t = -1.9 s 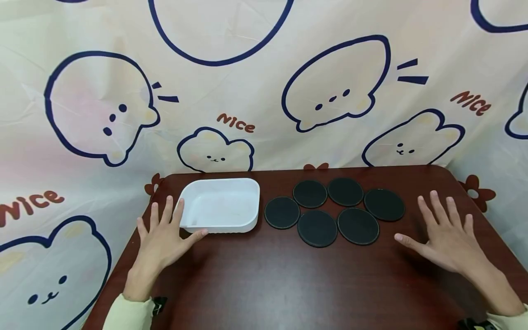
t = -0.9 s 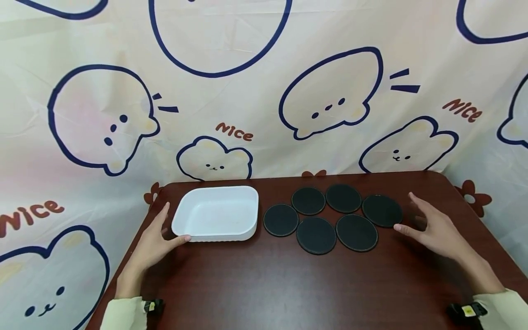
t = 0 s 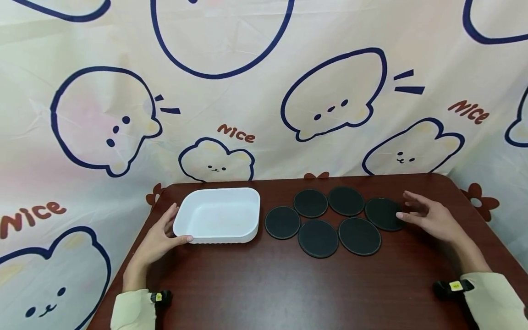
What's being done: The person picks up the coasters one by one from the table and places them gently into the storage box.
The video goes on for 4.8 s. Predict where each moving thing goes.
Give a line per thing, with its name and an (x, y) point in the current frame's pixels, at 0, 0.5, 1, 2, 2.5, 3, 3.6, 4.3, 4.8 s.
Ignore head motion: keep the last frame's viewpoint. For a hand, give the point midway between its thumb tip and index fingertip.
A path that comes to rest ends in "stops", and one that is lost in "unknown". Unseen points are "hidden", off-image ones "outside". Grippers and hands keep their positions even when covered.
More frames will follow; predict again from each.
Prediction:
round black coaster: (385, 214) (385, 214) (386, 215) (390, 214) (389, 213) (385, 208) (370, 205) (347, 210) (336, 210)
right hand: (395, 202) (385, 206) (386, 208) (394, 203) (396, 201) (393, 199) (379, 197) (354, 201) (344, 200)

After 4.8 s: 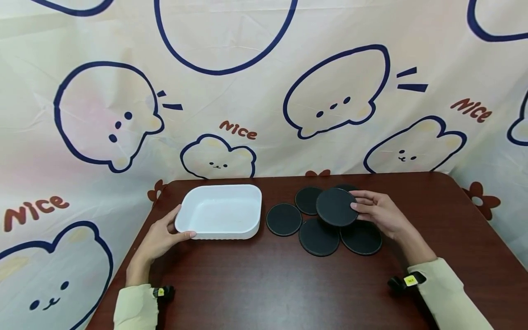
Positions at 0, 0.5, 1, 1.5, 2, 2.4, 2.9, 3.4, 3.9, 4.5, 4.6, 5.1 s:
round black coaster: (337, 207) (323, 209) (308, 211) (294, 210) (284, 210) (271, 212) (260, 211) (252, 210) (244, 210) (236, 209) (234, 208) (228, 208)
right hand: (346, 198) (331, 199) (316, 201) (302, 200) (293, 199) (280, 201) (269, 202) (260, 201) (253, 200) (244, 200) (243, 199) (237, 199)

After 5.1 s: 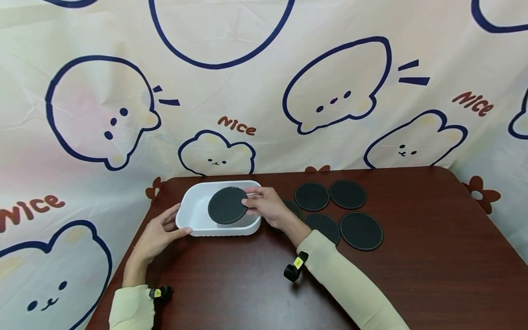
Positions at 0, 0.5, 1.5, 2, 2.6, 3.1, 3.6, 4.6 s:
round black coaster: (228, 205) (226, 208) (235, 215) stops
right hand: (236, 196) (232, 197) (244, 195) (264, 195) (294, 198) (316, 199) (336, 201) (362, 202)

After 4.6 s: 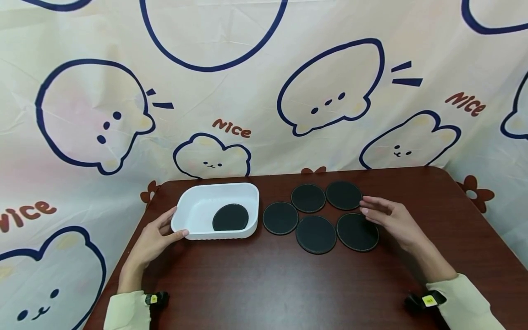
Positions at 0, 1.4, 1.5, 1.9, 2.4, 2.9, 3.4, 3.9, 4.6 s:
right hand: (358, 202) (353, 221) (353, 221) (352, 224) (351, 224) (353, 218) (350, 225) (353, 222) (359, 223)

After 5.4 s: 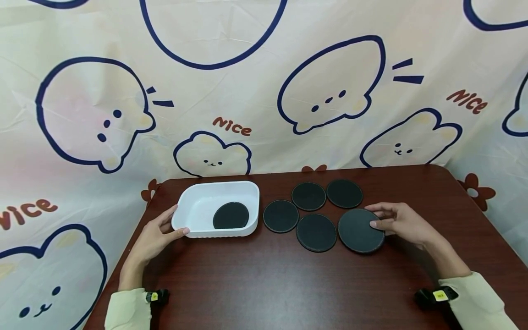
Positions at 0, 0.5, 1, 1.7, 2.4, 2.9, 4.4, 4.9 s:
round black coaster: (361, 230) (358, 226) (353, 221) (341, 216) (326, 214) (316, 212) (285, 208) (273, 208)
right hand: (363, 215) (363, 211) (360, 209) (349, 205) (334, 202) (324, 200) (294, 196) (281, 195)

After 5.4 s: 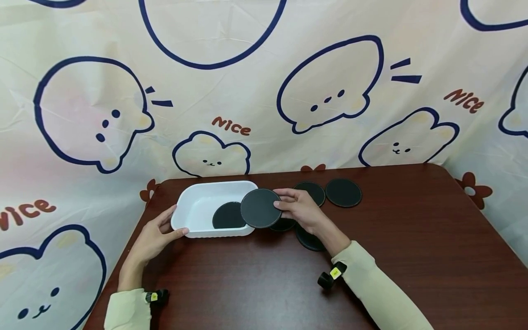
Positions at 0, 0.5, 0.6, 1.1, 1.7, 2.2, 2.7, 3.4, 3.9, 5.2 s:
round black coaster: (262, 208) (251, 205) (249, 204) (240, 204) (232, 204) (228, 204) (226, 206) (236, 211) stops
right hand: (269, 197) (258, 194) (256, 194) (248, 193) (239, 192) (235, 193) (231, 195) (232, 194) (247, 190) (301, 191)

